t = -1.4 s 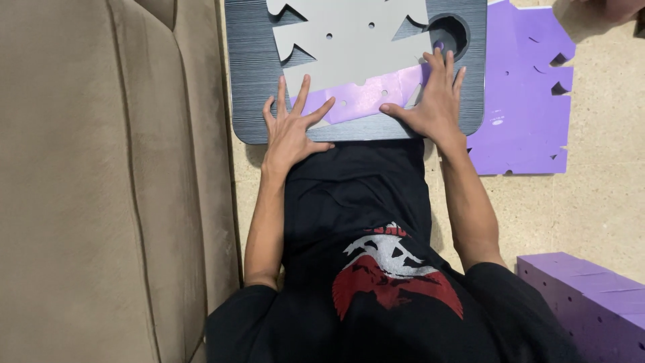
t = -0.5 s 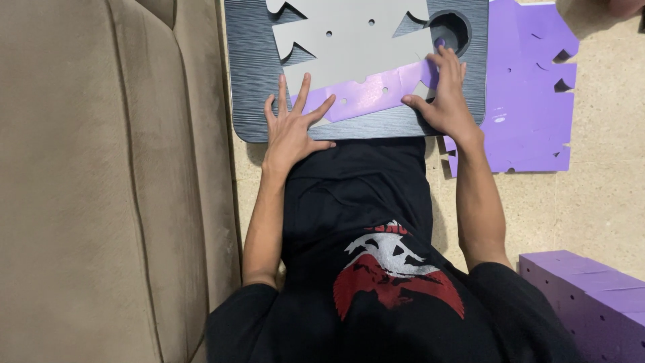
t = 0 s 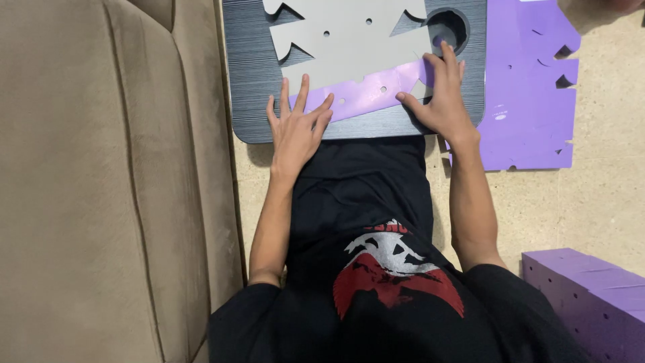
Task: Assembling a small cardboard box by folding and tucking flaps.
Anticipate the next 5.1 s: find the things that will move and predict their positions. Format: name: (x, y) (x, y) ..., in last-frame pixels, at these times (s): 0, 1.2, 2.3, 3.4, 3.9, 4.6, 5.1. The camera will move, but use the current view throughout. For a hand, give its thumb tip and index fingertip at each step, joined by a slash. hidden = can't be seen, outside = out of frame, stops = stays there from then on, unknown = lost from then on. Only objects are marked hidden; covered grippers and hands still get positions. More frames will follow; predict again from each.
purple and grey cardboard box blank: (351, 46) (375, 57) (394, 62) (389, 60) (392, 59) (389, 60) (392, 70)
left hand: (330, 113)/(333, 96) (313, 97)/(302, 82) (316, 146)/(308, 112) (304, 92)/(291, 76) (312, 104)/(306, 75) (313, 109)/(302, 83) (298, 103)/(303, 91)
right hand: (398, 97)/(426, 55) (332, 178)/(328, 154) (322, 113)/(315, 84) (324, 118)/(312, 86) (325, 131)/(317, 86) (337, 149)/(316, 89) (324, 95)/(317, 64)

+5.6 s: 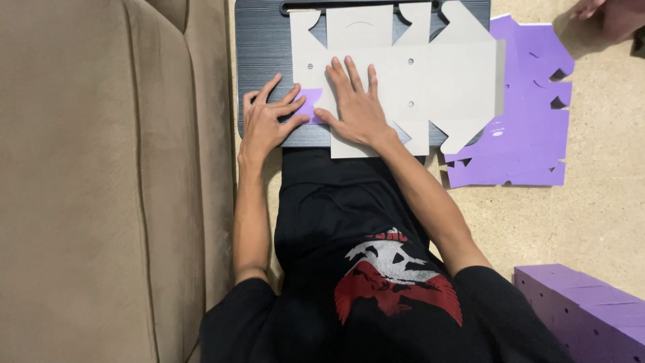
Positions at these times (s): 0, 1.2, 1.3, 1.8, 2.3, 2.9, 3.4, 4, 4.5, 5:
left hand: (309, 117)/(306, 98) (305, 115)/(310, 92) (305, 117)/(309, 93) (303, 114)/(308, 92) (303, 114)/(308, 92) (311, 119)/(309, 98) (322, 119)/(307, 100) (303, 120)/(309, 108) (312, 121)/(307, 98) (302, 125)/(306, 102)
right hand: (313, 111)/(328, 66) (316, 120)/(323, 69) (317, 121)/(324, 68) (304, 118)/(324, 59) (317, 121)/(325, 75) (312, 123)/(326, 72) (320, 123)/(327, 78) (328, 121)/(328, 81) (306, 122)/(327, 62) (322, 123)/(327, 75)

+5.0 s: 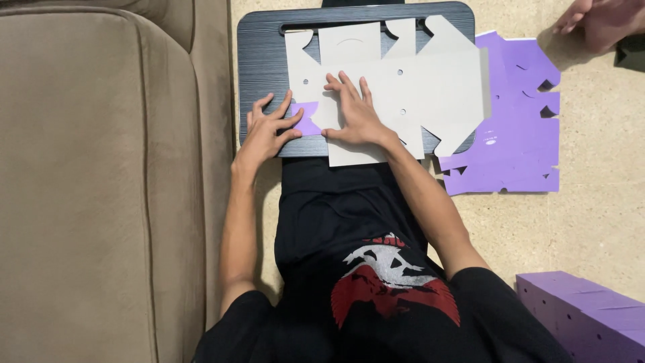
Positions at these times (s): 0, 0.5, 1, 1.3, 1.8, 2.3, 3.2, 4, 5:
left hand: (302, 137)/(305, 115) (306, 138)/(300, 110) (277, 86)/(283, 74) (297, 40)/(283, 19) (312, 42)/(303, 23) (311, 74)/(302, 70) (314, 91)/(286, 54) (309, 90)/(292, 64) (310, 90)/(293, 65)
right hand: (321, 134)/(325, 90) (323, 135)/(326, 93) (316, 121)/(326, 87) (311, 137)/(322, 90) (311, 136)/(321, 92) (312, 133)/(319, 93) (308, 66)/(322, 29) (305, 62)/(340, 16) (304, 63)/(327, 26)

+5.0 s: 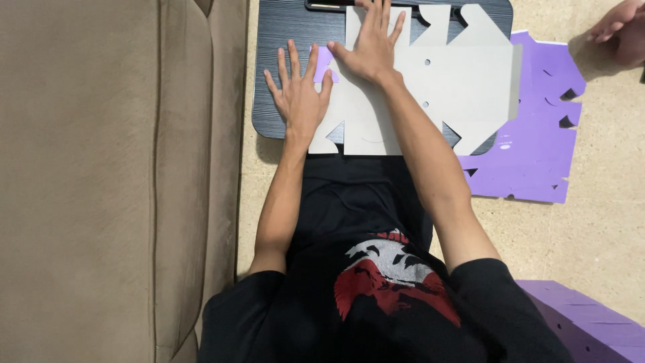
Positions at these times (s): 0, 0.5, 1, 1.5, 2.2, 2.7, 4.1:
left hand: (330, 73)/(315, 44) (329, 71)/(314, 43) (329, 72)/(315, 44) (329, 72)/(314, 45) (328, 72)/(313, 46) (328, 73)/(312, 45) (338, 83)/(309, 47)
right hand: (327, 42)/(356, 5) (340, 43)/(359, 7) (327, 42)/(359, 2) (331, 37)/outside (336, 42)/outside (322, 42)/outside (399, 107)/(399, 85)

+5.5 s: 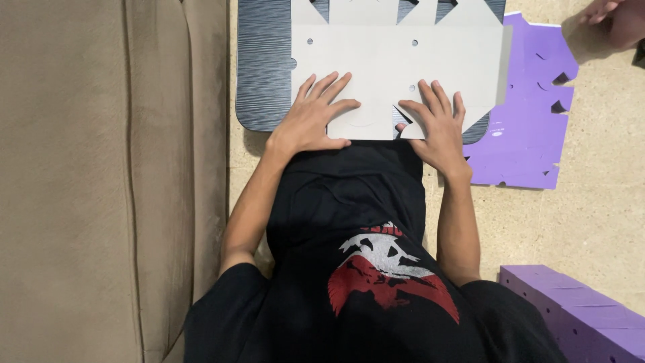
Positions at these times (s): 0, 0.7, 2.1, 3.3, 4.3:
purple and grey cardboard box blank: (397, 67) (397, 64) (404, 62) (405, 55) (391, 53)
left hand: (350, 147)/(358, 105) (350, 81)/(353, 74) (352, 76)/(355, 63) (352, 77)/(358, 66) (356, 147)/(342, 79)
right hand: (394, 127)/(400, 104) (418, 121)/(417, 116) (410, 94)/(434, 75) (413, 103)/(397, 75) (393, 95)/(371, 81)

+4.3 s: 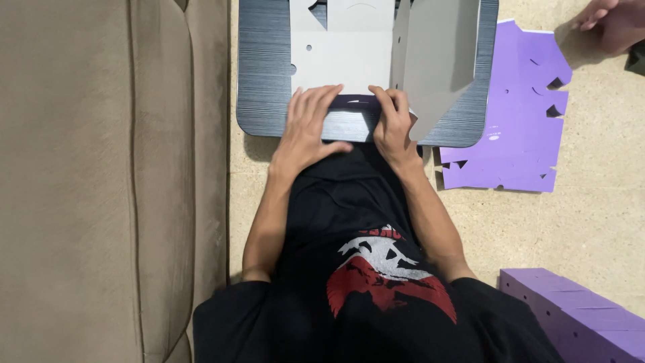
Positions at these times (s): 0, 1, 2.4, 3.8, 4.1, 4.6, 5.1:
purple and grey cardboard box blank: (388, 61) (384, 57) (385, 57) (358, 77) (348, 70) (347, 70) (355, 63)
left hand: (355, 151)/(341, 86) (353, 101)/(344, 102) (383, 124)/(387, 90) (373, 86)/(382, 70) (346, 108)/(348, 80) (319, 112)/(341, 91) (322, 126)/(346, 105)
right hand: (390, 101)/(369, 87) (388, 102)/(369, 85) (385, 103)/(382, 103) (342, 162)/(345, 147) (361, 154)/(372, 114) (371, 144)/(373, 121) (376, 128)/(380, 113)

